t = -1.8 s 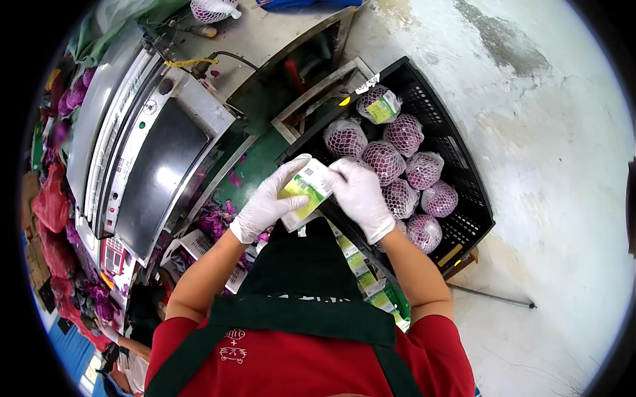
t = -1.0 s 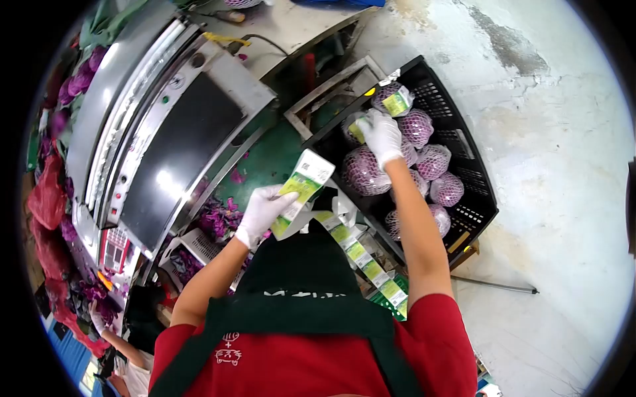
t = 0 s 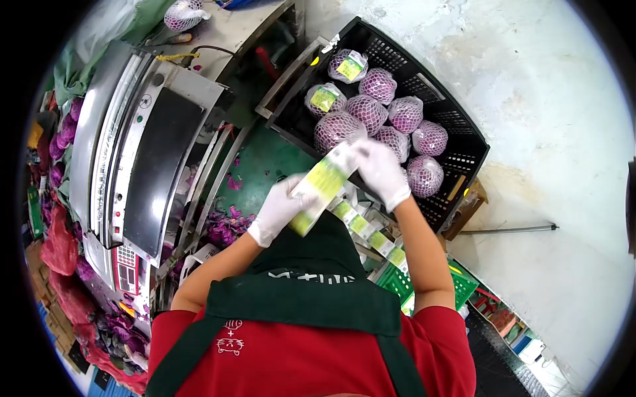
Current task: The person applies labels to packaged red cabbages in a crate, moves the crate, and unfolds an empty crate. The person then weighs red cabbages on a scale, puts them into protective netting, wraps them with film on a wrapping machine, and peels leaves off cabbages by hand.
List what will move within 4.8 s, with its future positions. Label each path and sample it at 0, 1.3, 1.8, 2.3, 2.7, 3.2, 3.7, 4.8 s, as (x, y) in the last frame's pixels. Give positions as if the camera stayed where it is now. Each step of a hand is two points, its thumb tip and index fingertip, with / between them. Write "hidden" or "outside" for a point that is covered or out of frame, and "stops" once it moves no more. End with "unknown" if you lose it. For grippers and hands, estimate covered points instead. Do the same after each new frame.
strip of green and white labels: (321, 185) (331, 160) (340, 178) (340, 165) (361, 186) (362, 180) (364, 184) (359, 193)
green and white label: (333, 169) (382, 85) stops
green and white label: hidden (341, 138) (393, 112) (374, 112) stops
green and white label: hidden hidden hidden (352, 142) (405, 123) (412, 115) stops
green and white label: hidden hidden hidden hidden hidden (369, 163) (397, 146) (398, 146)
left hand: (316, 195)/(315, 180) (337, 160)/(334, 145) (350, 176)/(346, 174) (355, 157)/(353, 150) (369, 175)/(365, 175) (375, 149)/(371, 145) (369, 177)/(366, 171) (358, 207)/(357, 197)
right hand: (348, 155)/(351, 155) (361, 120)/(357, 124) (403, 112)/(400, 115) (372, 138)/(372, 143) (421, 121)/(420, 124) (388, 150)/(389, 153) (407, 140)/(422, 137) (410, 183)/(408, 178)

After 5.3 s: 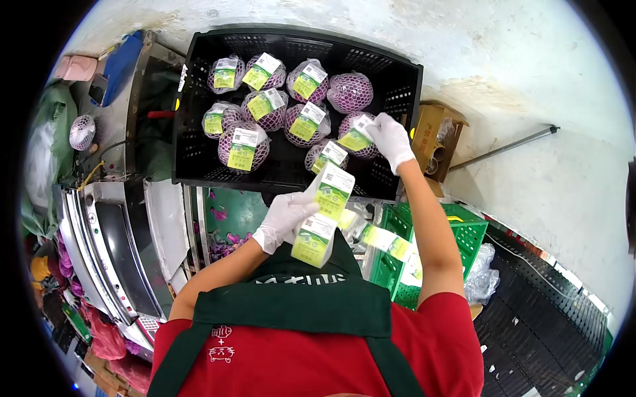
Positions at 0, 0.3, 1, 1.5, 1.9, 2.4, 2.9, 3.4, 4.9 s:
strip of green and white labels: (325, 213) (315, 187) (316, 184) (311, 175) (328, 228) (352, 268) (370, 261) stops
green and white label: (334, 192) (322, 164) (356, 87) stops
left hand: (318, 208)/(318, 202) (304, 184)/(303, 175) (320, 181)/(320, 181) (310, 188)/(313, 186) (355, 226)/(359, 223) (399, 258)/(395, 257) (376, 243)/(383, 229) (255, 164)/(271, 142) (216, 94)/(209, 85)
right hand: (366, 129)/(374, 123) (337, 135)/(335, 130) (356, 82)/(369, 79) (342, 105)/(347, 99) (356, 242)/(344, 232) (360, 308)/(360, 302) (416, 282)/(421, 274) (318, 177)/(306, 162) (363, 79)/(369, 61)

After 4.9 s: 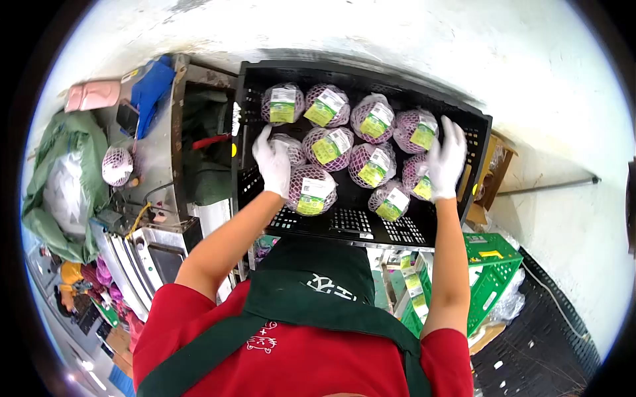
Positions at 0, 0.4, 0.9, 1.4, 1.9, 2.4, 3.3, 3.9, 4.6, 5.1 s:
black crate of netted cabbages: (356, 157) (355, 155) (354, 158) (367, 160) (382, 225) (285, 384) (308, 394) (352, 395) (388, 384) (411, 372)
left hand: (278, 141)/(268, 127) (288, 137)/(285, 124) (275, 130)/(264, 109) (233, 133)/(235, 138) (226, 117)/(233, 131) (165, 387)/(170, 382) outside outside outside outside/(416, 396)
right hand: (438, 139)/(447, 120) (472, 186)/(464, 185) (473, 184)/(464, 181) (492, 207)/(483, 212) (436, 353)/(438, 345) outside outside outside outside (405, 389)/(404, 387)

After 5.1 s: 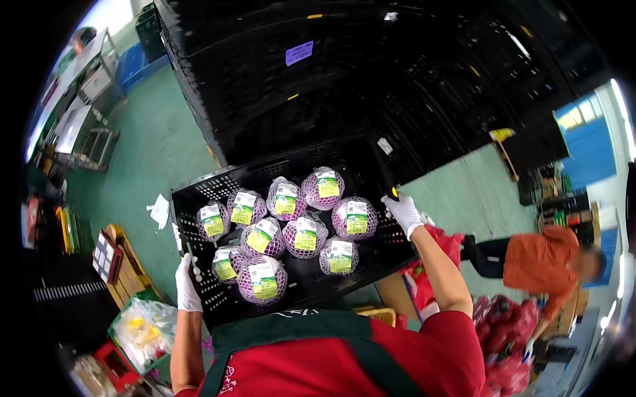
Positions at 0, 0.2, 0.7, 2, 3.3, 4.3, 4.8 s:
black crate of netted cabbages: (293, 233) (297, 217) (286, 212) hidden hidden hidden hidden
left hand: (187, 253)/(195, 260) (211, 261)/(219, 265) (213, 257)/(218, 252) outside outside outside outside
right hand: (383, 199)/(387, 200) (373, 169)/(379, 168) (362, 157)/(352, 140) (151, 306)/(154, 304) outside outside outside

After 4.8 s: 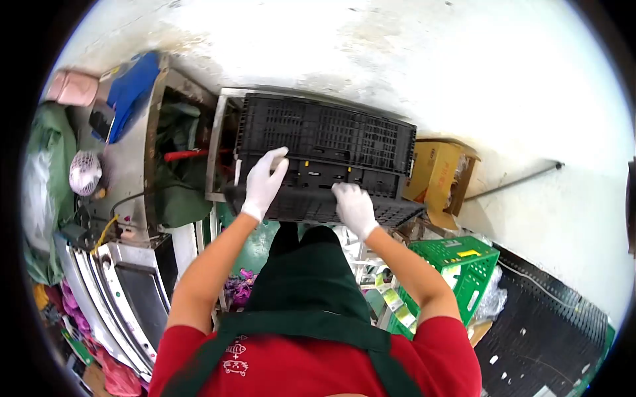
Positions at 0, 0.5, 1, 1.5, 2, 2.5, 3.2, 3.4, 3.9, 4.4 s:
empty black folding crate: (324, 161) (330, 175) (342, 170) (343, 171) (325, 186) (200, 257) stops
red cabbage: (153, 387) (153, 387) (153, 387) (153, 387) (153, 387) (153, 387) (152, 394) outside outside outside
left hand: (284, 163)/(283, 151) (336, 143)/(336, 128) (318, 212)/(310, 194) (284, 194)/(290, 167) (314, 246)/(308, 211) outside outside outside outside (138, 392)/outside
right hand: (342, 200)/(339, 190) (343, 211)/(343, 203) (409, 210)/(415, 214) (395, 197)/(394, 193) (365, 197)/(361, 176) (150, 230)/(148, 211) (137, 238)/(146, 231) (140, 240)/(146, 235) (150, 218)/(152, 213) (88, 224)/(91, 217)

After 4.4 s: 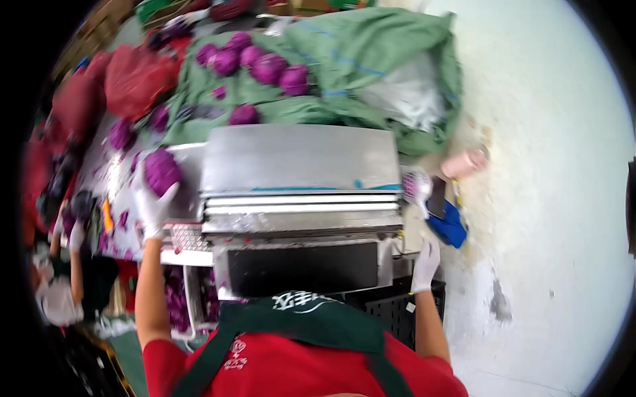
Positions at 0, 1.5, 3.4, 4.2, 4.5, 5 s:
red cabbage: (161, 173) (134, 211) (147, 201) (192, 312) (275, 300) (352, 141)
white foam net sleeve: hidden (283, 220) (150, 184) (214, 308) (291, 291) (361, 149)
left hand: (172, 184)/(143, 161) (256, 209)/(262, 202) (140, 195)/(141, 192) (147, 263)/(185, 250) (176, 248)/(192, 223) (158, 131)/(143, 126)
right hand: (425, 242)/(423, 239) (300, 228)/(302, 225) (164, 174)/(161, 175) (227, 257)/(222, 244) (314, 249)/(273, 251) (371, 132)/(351, 130)

